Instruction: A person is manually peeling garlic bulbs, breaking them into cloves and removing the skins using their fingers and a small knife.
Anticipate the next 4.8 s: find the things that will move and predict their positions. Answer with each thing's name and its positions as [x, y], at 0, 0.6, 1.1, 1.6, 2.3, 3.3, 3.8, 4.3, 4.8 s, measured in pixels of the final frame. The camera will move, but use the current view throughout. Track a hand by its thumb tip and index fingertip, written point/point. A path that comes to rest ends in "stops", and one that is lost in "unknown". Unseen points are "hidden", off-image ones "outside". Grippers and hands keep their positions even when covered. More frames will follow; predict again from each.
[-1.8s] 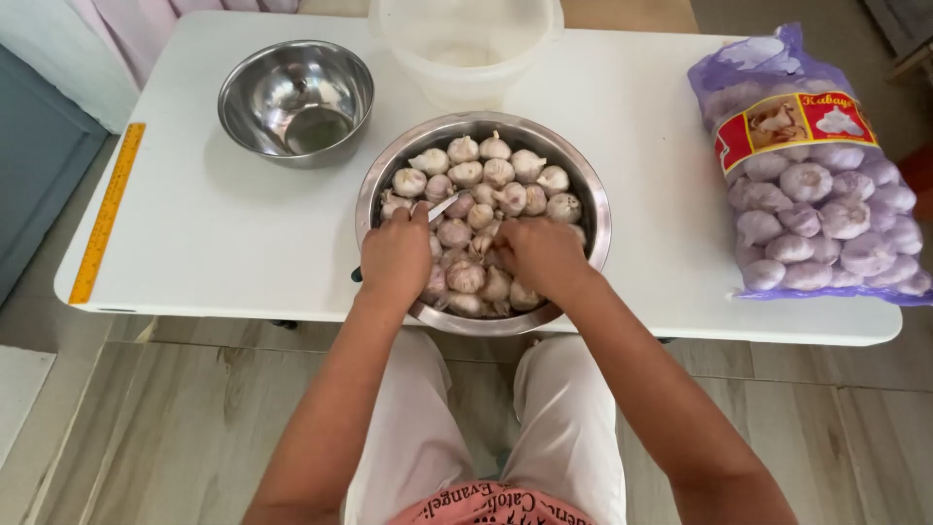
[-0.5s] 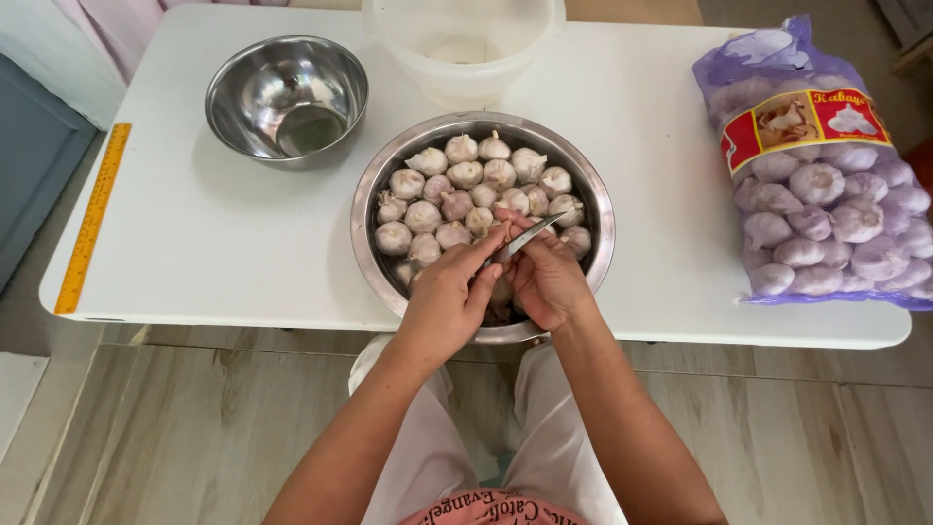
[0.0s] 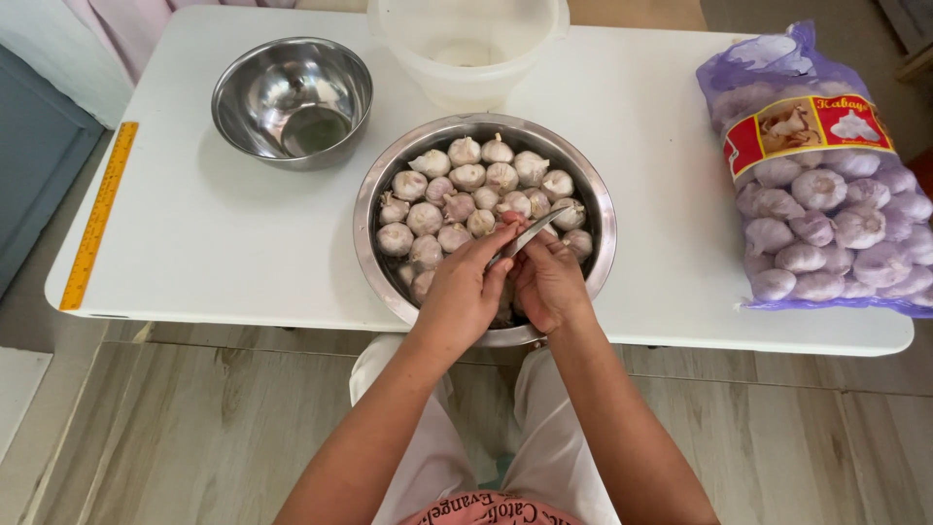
small knife with dark handle: [516, 244] [474, 186] [513, 226] [511, 221] [499, 194] [512, 232] [509, 228] [503, 219] [467, 192]
slim garlic clove: [516, 226] [511, 226] [521, 209] [514, 214] [504, 222] [517, 208] [516, 208] [509, 206] [528, 212]
left hand: [511, 259]/[517, 226] [467, 207]/[473, 186] [509, 240]/[513, 203] [507, 234]/[514, 205] [483, 210]/[492, 187] [507, 246]/[509, 201] [505, 244]/[511, 206] [491, 239]/[499, 213] [463, 210]/[472, 186]
right hand: [514, 224]/[513, 216] [518, 223]/[512, 204] [522, 215]/[525, 206] [525, 218]/[528, 214] [505, 229]/[509, 205] [521, 215]/[508, 209] [519, 216]/[509, 213] [513, 219]/[513, 202] [526, 218]/[530, 196]

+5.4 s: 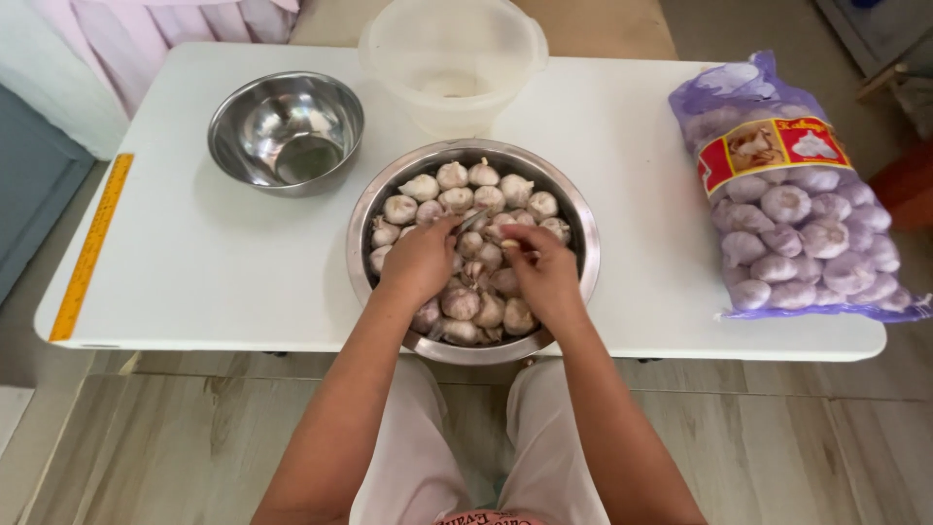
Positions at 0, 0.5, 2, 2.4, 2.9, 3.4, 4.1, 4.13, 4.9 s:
small knife with dark handle: [458, 229] [469, 239] [324, 175] [387, 165] [472, 221] [478, 232] [477, 234] [476, 232] [440, 218]
slim garlic clove: [510, 244] hidden hidden [324, 187] stops
left hand: [452, 238]/[461, 223] [471, 247]/[462, 245] [329, 184]/[317, 189] [395, 187]/[380, 161] [477, 242]/[465, 224] [492, 266]/[478, 237] [483, 266]/[478, 244] [484, 266]/[479, 244] [460, 234]/[456, 216]
right hand: [507, 249]/[502, 228] [506, 262]/[494, 253] [495, 267]/[486, 242] [482, 283]/[476, 259] [484, 239]/[480, 230] [480, 249]/[481, 242] [487, 251]/[484, 245] [487, 251]/[483, 245] [480, 259]/[472, 230]

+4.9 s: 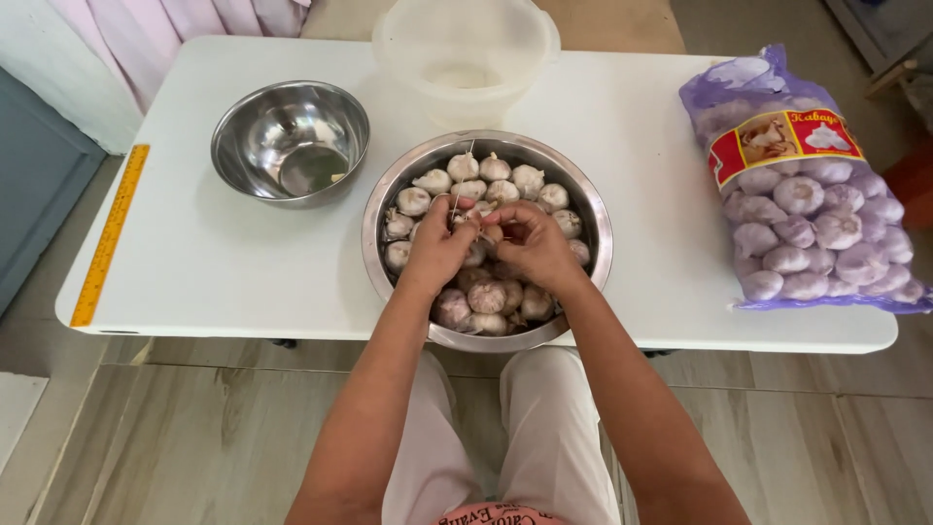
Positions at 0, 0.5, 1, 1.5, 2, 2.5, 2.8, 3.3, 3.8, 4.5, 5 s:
small knife with dark handle: [453, 206] [459, 200] [455, 193] [479, 226] [483, 222] [496, 235] [496, 230] [476, 215] [483, 236] [513, 219] [514, 219]
plump garlic clove: [488, 230] [484, 235] [508, 222] [503, 220] [498, 218] [500, 221] [499, 221] [511, 214] stops
left hand: [472, 221]/[468, 204] [483, 218]/[475, 202] [470, 217]/[454, 194] [477, 240]/[475, 217] [495, 240]/[477, 189] [500, 247]/[498, 214] [487, 243]/[493, 208] [471, 230]/[471, 216] [487, 248]/[485, 217] [510, 225]/[517, 196] [512, 224]/[519, 201]
right hand: [493, 246]/[485, 218] [475, 253]/[484, 224] [505, 224]/[505, 215] [499, 249]/[506, 238] [505, 219]/[507, 202] [494, 240]/[501, 217] [494, 241]/[496, 217] [513, 231]/[507, 216] [509, 241]/[516, 233] [515, 215]/[515, 201] [516, 215]/[516, 201]

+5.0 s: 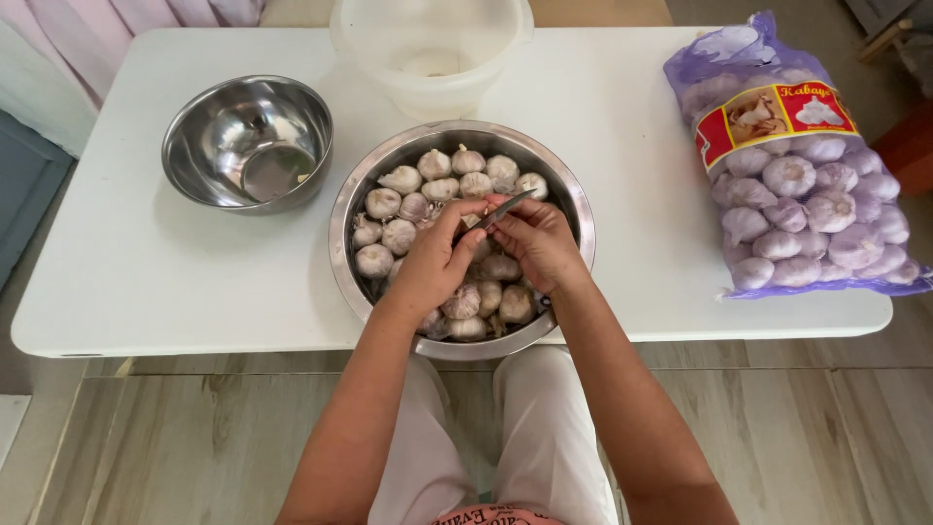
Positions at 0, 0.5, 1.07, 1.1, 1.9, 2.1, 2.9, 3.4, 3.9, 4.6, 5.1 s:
small knife with dark handle: [485, 220] [487, 212] [481, 205] [481, 205] [460, 191] [435, 175] [482, 215] [482, 216] [482, 207] [473, 207] [474, 207]
left hand: [483, 226]/[490, 201] [484, 222]/[486, 203] [473, 216]/[476, 207] [472, 216]/[475, 208] [450, 206]/[455, 196] [431, 197]/[434, 185] [478, 224]/[485, 183] [479, 225]/[490, 186] [467, 226]/[482, 198] [464, 220]/[473, 187] [464, 218]/[478, 201]

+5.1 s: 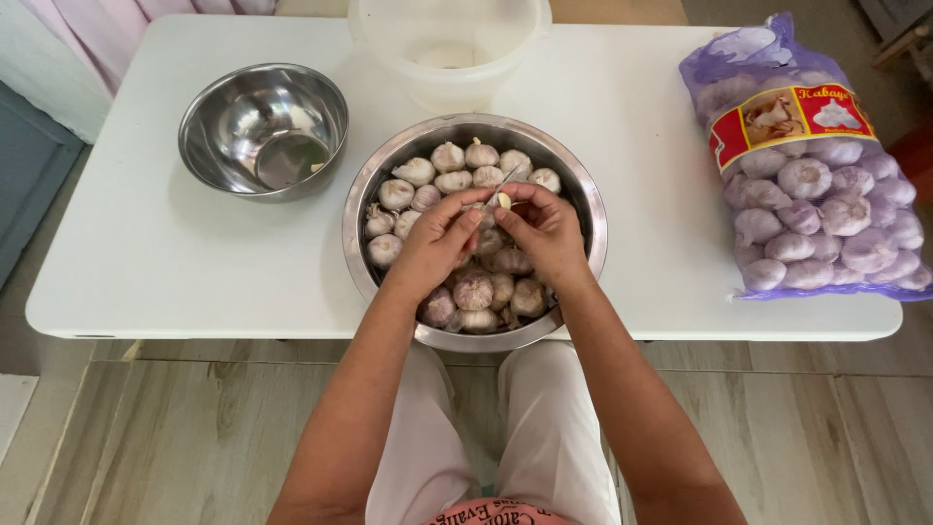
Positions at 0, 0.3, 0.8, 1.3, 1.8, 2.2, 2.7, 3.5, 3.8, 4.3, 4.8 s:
small knife with dark handle: [488, 200] [471, 181] [461, 180] [433, 176] [268, 124] [342, 166] [374, 197] stops
plump garlic clove: [504, 200] [516, 190] [504, 197] [392, 170] [287, 144] [292, 149] [300, 155] stops
scrap of garlic skin and stem: hidden hidden hidden hidden hidden hidden [448, 211] [468, 217] [479, 189] [476, 205] [512, 196]
left hand: [478, 210]/[493, 194] [458, 198]/[469, 179] [454, 197]/[462, 171] [455, 184]/[455, 180] [273, 141]/[268, 139] [354, 157]/[357, 142] [380, 207]/[377, 185] stops
right hand: [492, 210]/[502, 188] [515, 194]/[511, 174] [501, 201]/[502, 182] [496, 210]/[500, 183] [492, 214]/[490, 189] [469, 247]/[437, 202] [476, 226]/[445, 204] [478, 214]/[470, 210] [504, 178]/[493, 167] [490, 202]/[494, 192] [528, 201]/[528, 192]

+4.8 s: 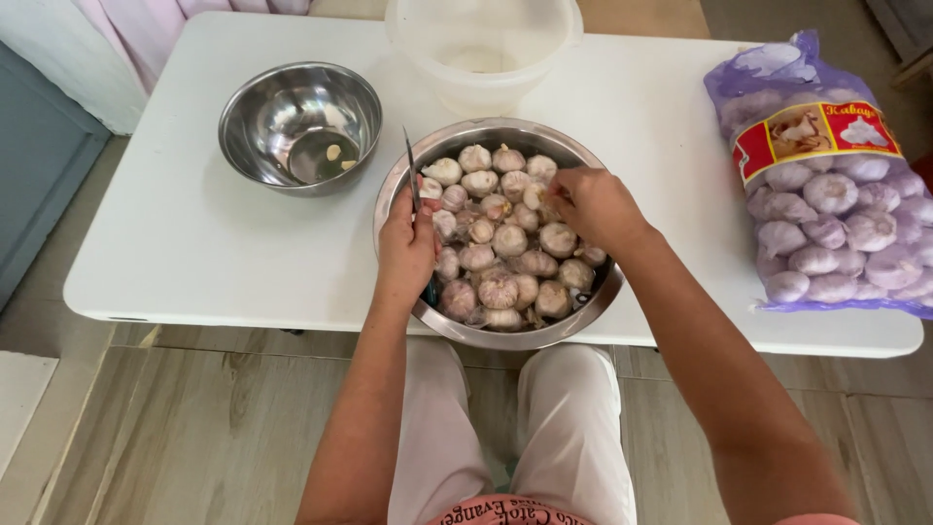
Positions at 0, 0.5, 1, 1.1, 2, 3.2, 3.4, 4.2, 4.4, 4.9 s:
small knife with dark handle: [415, 194] [416, 190] [420, 189] [419, 190] [423, 194] [522, 197] [522, 199] [525, 183] stops
scrap of garlic skin and stem: [544, 197] [539, 181] outside [500, 66] stops
unpeeled garlic clove: hidden hidden hidden hidden [500, 207] [518, 185] stops
translucent plastic bowl: [484, 41] [484, 41] [484, 41] [483, 31] [525, 48] stops
left hand: [419, 208]/[416, 178] [423, 206]/[419, 178] [429, 205]/[429, 175] [429, 206]/[429, 175] [429, 209]/[423, 178] [512, 208]/[519, 171] [517, 207]/[523, 171] [519, 196]/[523, 173] stops
right hand: [556, 203]/[556, 194] [542, 187]/[530, 181] outside [507, 27]/[515, 5] [507, 217]/[509, 208] [524, 188]/[526, 173] [523, 189]/[527, 173] [521, 189]/[534, 176] [523, 187]/[535, 173] [525, 187]/[540, 169]

